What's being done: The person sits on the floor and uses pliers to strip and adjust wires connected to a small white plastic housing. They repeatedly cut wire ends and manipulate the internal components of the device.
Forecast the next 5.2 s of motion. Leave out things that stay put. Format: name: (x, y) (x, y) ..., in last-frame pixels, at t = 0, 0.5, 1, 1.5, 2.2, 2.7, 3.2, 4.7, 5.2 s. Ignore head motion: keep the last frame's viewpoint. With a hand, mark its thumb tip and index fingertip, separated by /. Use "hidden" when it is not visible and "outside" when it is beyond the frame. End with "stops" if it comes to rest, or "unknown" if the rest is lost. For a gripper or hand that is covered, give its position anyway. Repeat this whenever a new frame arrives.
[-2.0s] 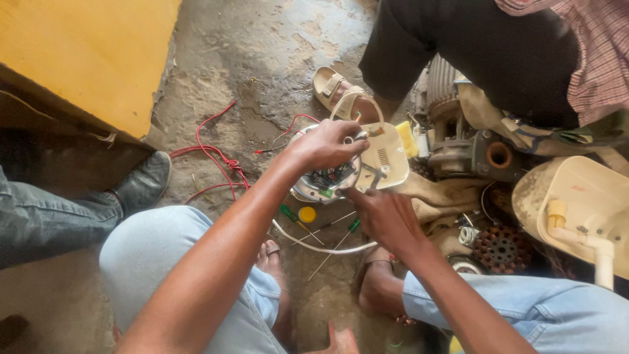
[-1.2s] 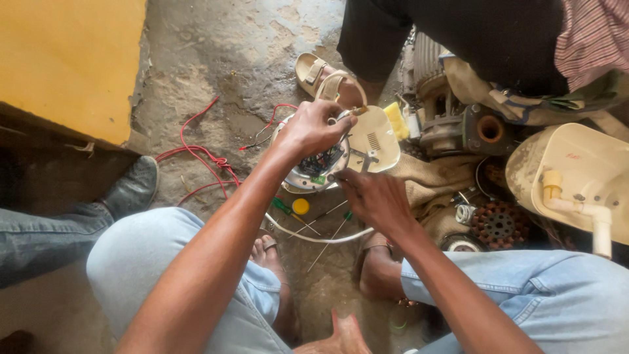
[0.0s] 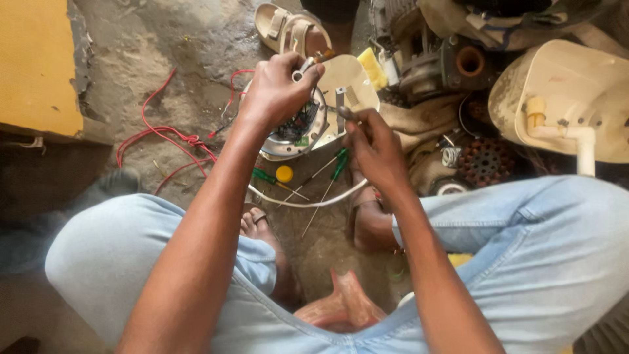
white motor housing with wires: (294, 123) (293, 122) (290, 122) (289, 125) (295, 125) (295, 125) (299, 128) (319, 115) (321, 119)
small metal wrench: (349, 116) (347, 126) (342, 124) (339, 129) (320, 143) (319, 141) (327, 144) (332, 142) (336, 146)
left hand: (322, 68)/(306, 70) (320, 65)/(303, 68) (320, 68)/(306, 69) (319, 69)/(306, 65) (326, 76)/(314, 76) (326, 70)/(312, 70) (330, 69)/(313, 69) (322, 138)/(337, 62) (328, 134)/(328, 77)
right hand: (349, 128)/(349, 129) (362, 117)/(367, 120) (355, 114)/(360, 114) (347, 120)/(358, 112) (324, 147)/(334, 139) (328, 142)/(332, 139) (327, 144)/(333, 136) (339, 146)/(337, 140) (348, 146)/(344, 151)

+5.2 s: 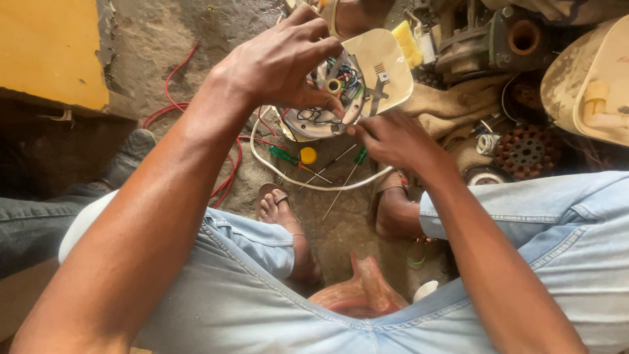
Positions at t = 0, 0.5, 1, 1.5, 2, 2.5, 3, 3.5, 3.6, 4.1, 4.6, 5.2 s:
white motor housing with wires: (327, 98) (324, 98) (326, 93) (342, 101) (323, 91) (319, 92) (323, 92) (320, 93) (320, 93) (308, 95) stops
small metal wrench: (344, 129) (344, 125) (350, 118) (363, 125) (356, 111) (353, 105) (353, 109) (346, 112) (347, 112) (357, 115) (340, 120) (340, 115)
left hand: (334, 115)/(337, 50) (328, 97)/(322, 44) (342, 90)/(309, 45) (372, 113)/(328, 67) (344, 85)/(307, 56) (343, 91)/(313, 55) (348, 87)/(307, 55) (345, 87)/(300, 56) (344, 84)/(300, 52) (336, 68)/outside (334, 51)/(303, 51) (333, 50)/(310, 52)
right hand: (356, 130)/(352, 134) (349, 127)/(367, 126) (353, 119)/(369, 123) (371, 129)/(374, 132) (363, 111)/(372, 112) (355, 116)/(362, 101) (356, 110)/(373, 102) (362, 119)/(353, 112) (362, 119)/(354, 110) (357, 116)/(366, 126) (338, 120)/(346, 123) (348, 115)/(353, 114)

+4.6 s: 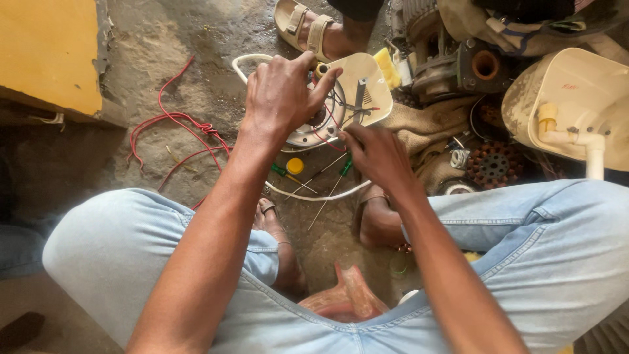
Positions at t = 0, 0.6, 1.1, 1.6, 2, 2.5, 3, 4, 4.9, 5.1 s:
white motor housing with wires: (313, 110) (315, 110) (319, 110) (318, 113) (323, 113) (327, 116) (336, 115) (336, 117) (331, 115) (331, 105)
small metal wrench: (342, 135) (342, 130) (339, 130) (334, 132) (335, 131) (346, 140) (346, 142) (357, 133) (367, 111) (357, 141)
left hand: (341, 73)/(311, 72) (340, 72)/(318, 73) (349, 82)/(321, 71) (348, 82)/(324, 67) (351, 80)/(330, 67) (358, 94)/(357, 77) (363, 87)/(358, 75) (343, 88)/(350, 77) (332, 75)/(330, 68) (320, 59)/(314, 56)
right hand: (341, 135)/(347, 137) (349, 131)/(354, 129) (366, 145)/(347, 123) (347, 133)/(345, 129) (334, 137)/(344, 135) (347, 147)/(354, 141) (349, 144)/(351, 139) (361, 139)/(369, 132) (375, 115)/(381, 116) (357, 141)/(360, 141)

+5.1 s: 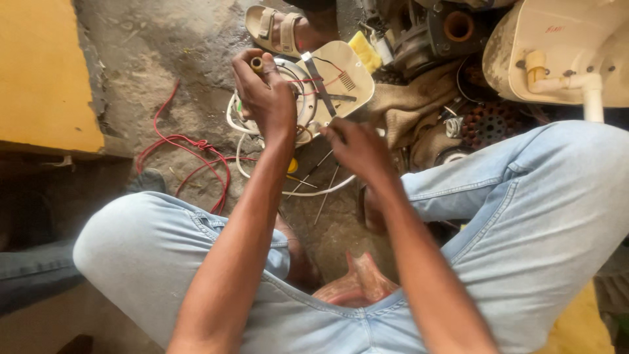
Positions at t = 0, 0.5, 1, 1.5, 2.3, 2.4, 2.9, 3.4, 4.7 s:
white motor housing with wires: (289, 98) (293, 99) (286, 104) (281, 99) (274, 108) (275, 108) (276, 110) (272, 110) (267, 108)
small metal wrench: (322, 129) (312, 129) (305, 124) (304, 128) (302, 128) (301, 130) (313, 133) (316, 126) (324, 119)
left hand: (268, 56)/(262, 54) (300, 117)/(272, 32) (297, 122)/(289, 34) (296, 125)/(289, 41) (299, 125)/(286, 40) (297, 122)/(285, 41) (297, 122)/(289, 43) (293, 125)/(281, 44) (295, 123)/(275, 43)
right hand: (320, 128)/(327, 129) (316, 131)/(316, 128) (305, 127)/(314, 131) (306, 130)/(306, 122) (305, 133)/(308, 127) (302, 134)/(307, 130) (316, 148)/(312, 133) (316, 132)/(318, 132) (311, 118)/(326, 115)

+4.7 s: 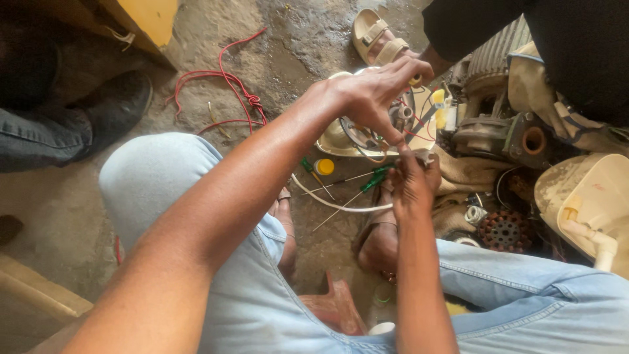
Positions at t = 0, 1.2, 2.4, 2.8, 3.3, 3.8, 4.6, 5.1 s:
white motor housing with wires: (379, 116) (379, 112) (383, 118) (381, 119) (394, 113) (404, 112) (398, 106) (404, 105)
small metal wrench: (413, 155) (408, 162) (392, 152) hidden hidden hidden (390, 145) (383, 144)
left hand: (396, 145)/(428, 71) (393, 140)/(428, 70) (400, 154)/(420, 78) (393, 144)/(414, 82) (399, 137)/(417, 69) (409, 133)/(417, 69) (409, 128)/(416, 65) (420, 122)/(438, 43)
right hand: (403, 147)/(415, 152) (398, 156)/(414, 163) (393, 158)/(392, 150) (394, 156)/(399, 154) (397, 167)/(393, 147) (405, 172)/(406, 156) (402, 160)/(396, 147) (384, 146)/(381, 147)

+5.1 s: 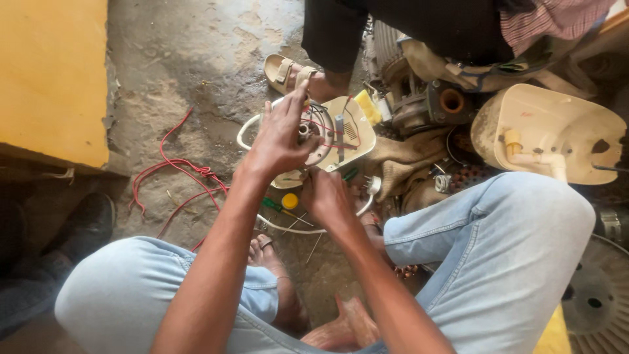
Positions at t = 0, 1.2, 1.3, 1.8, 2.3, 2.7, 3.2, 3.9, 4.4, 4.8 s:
white motor housing with wires: (303, 136) (295, 142) (294, 141) (298, 148) (296, 147) (297, 145) (302, 143) (291, 148) (291, 158) (296, 164)
small metal wrench: (307, 173) (314, 161) (313, 162) (321, 188) (316, 185) (307, 181) (305, 172) (337, 179) (321, 175) (325, 178)
left hand: (324, 143)/(303, 76) (316, 115)/(310, 100) (316, 114)/(310, 99) (324, 126)/(310, 110) (326, 126)/(310, 115) (323, 124)/(310, 109) (325, 122)/(313, 104) (318, 142)/(310, 124) (311, 153)/(308, 143) (318, 170)/(315, 150)
right hand: (307, 175)/(308, 175) (316, 169)/(323, 165) (321, 170)/(321, 168) (314, 172)/(307, 186) (311, 172)/(307, 189) (307, 173)/(305, 186) (308, 170)/(293, 179) (333, 177)/(332, 180) (320, 176)/(319, 187) (325, 179)/(327, 192)

